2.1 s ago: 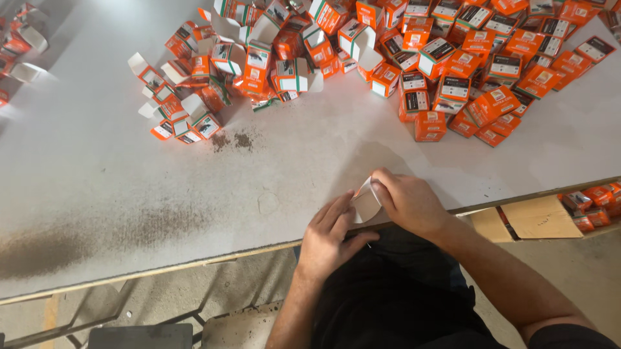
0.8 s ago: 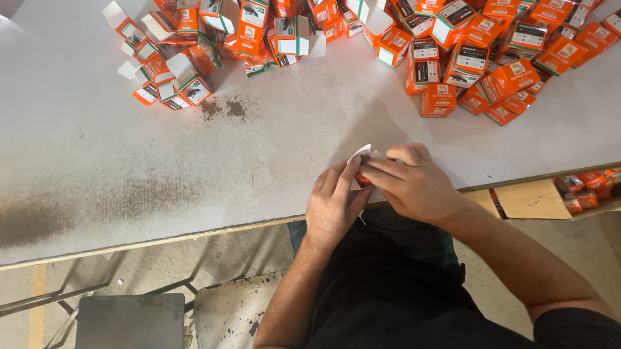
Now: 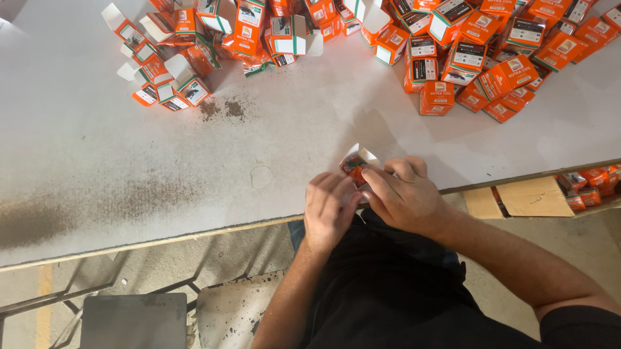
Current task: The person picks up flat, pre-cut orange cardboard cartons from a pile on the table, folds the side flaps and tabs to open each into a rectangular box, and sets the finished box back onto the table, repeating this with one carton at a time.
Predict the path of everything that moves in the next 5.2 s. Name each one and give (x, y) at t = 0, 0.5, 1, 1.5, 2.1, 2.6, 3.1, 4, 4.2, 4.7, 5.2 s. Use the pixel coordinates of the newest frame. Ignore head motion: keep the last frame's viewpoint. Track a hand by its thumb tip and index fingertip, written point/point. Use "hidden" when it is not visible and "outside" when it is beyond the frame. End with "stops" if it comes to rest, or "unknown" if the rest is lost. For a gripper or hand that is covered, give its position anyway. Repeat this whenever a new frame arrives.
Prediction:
orange cardboard carton: (358, 167) (354, 167) (357, 168) (363, 178) (364, 180) (406, 107) stops
orange cardboard carton: hidden hidden hidden hidden hidden hidden hidden (319, 163) (342, 165) (358, 177) (360, 178)
orange plastic-wrapped part: hidden hidden hidden hidden hidden hidden hidden hidden (400, 180) (385, 170) (408, 172)
orange cardboard carton: (289, 35) (289, 35) (289, 35) (289, 35) (289, 35) (289, 35) (311, 79) (358, 90) stops
orange cardboard carton: (193, 91) (193, 91) (193, 91) (193, 91) (193, 91) (193, 91) (245, 128) (237, 131) stops
left hand: (363, 191)/(350, 173) (361, 187)/(358, 173) (364, 187)/(352, 175) (361, 191)/(343, 170) (366, 192)/(356, 179) (189, 21)/outside (275, 95)/(259, 45) (317, 181)/(306, 158) (348, 183)/(329, 150) (348, 195)/(344, 177) (361, 198)/(348, 181)
right hand: (369, 195)/(366, 171) (371, 190)/(363, 166) (361, 172)/(364, 155) (370, 191)/(362, 170) (374, 191)/(362, 179) (414, 139)/(416, 111) (365, 156)/(360, 136) (363, 172)/(346, 159) (377, 170)/(376, 164) (371, 166)/(373, 152) (381, 167)/(392, 156)

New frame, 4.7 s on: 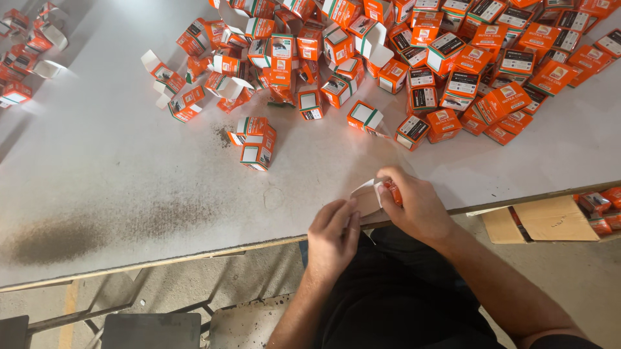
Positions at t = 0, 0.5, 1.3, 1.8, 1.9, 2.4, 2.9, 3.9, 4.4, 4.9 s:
orange cardboard carton: (367, 199) (369, 199) (366, 193) (362, 192) (364, 193) (365, 189) (370, 184) (369, 194) stops
orange plastic-wrapped part: (393, 192) (416, 193) (404, 192) (364, 196) (366, 200) (367, 198) (372, 187) hidden hidden hidden
left hand: (358, 216)/(353, 199) (370, 219)/(357, 202) (369, 213)/(357, 177) (368, 216)/(355, 180) (370, 215)/(358, 183) (370, 217)/(359, 190) (364, 210)/(367, 192) (369, 210)/(357, 200) (373, 211)/(350, 192) (367, 214)/(365, 206)
right hand: (379, 188)/(381, 175) (389, 189)/(400, 178) (411, 203)/(408, 170) (370, 204)/(368, 189) (379, 202)/(375, 190) (376, 208)/(370, 189) (376, 204)/(384, 171) (371, 192)/(356, 176) (377, 205)/(367, 191) (384, 212)/(367, 197)

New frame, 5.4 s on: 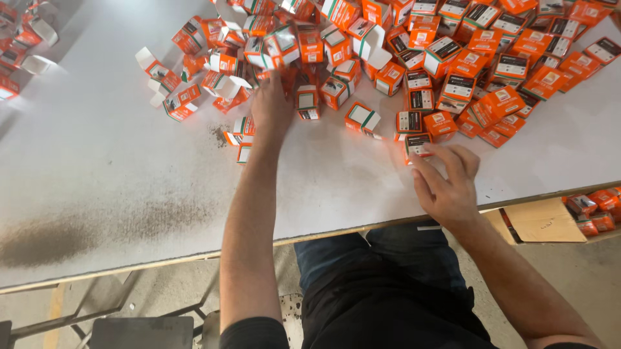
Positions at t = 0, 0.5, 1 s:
orange cardboard carton: (308, 102) (308, 102) (324, 114)
orange plastic-wrapped part: hidden (363, 210) (391, 201)
left hand: (303, 69)/(283, 44) (362, 194)/(351, 169) (370, 112)/(385, 95)
right hand: (418, 172)/(412, 156) (348, 214)/(346, 184) (386, 198)/(373, 178)

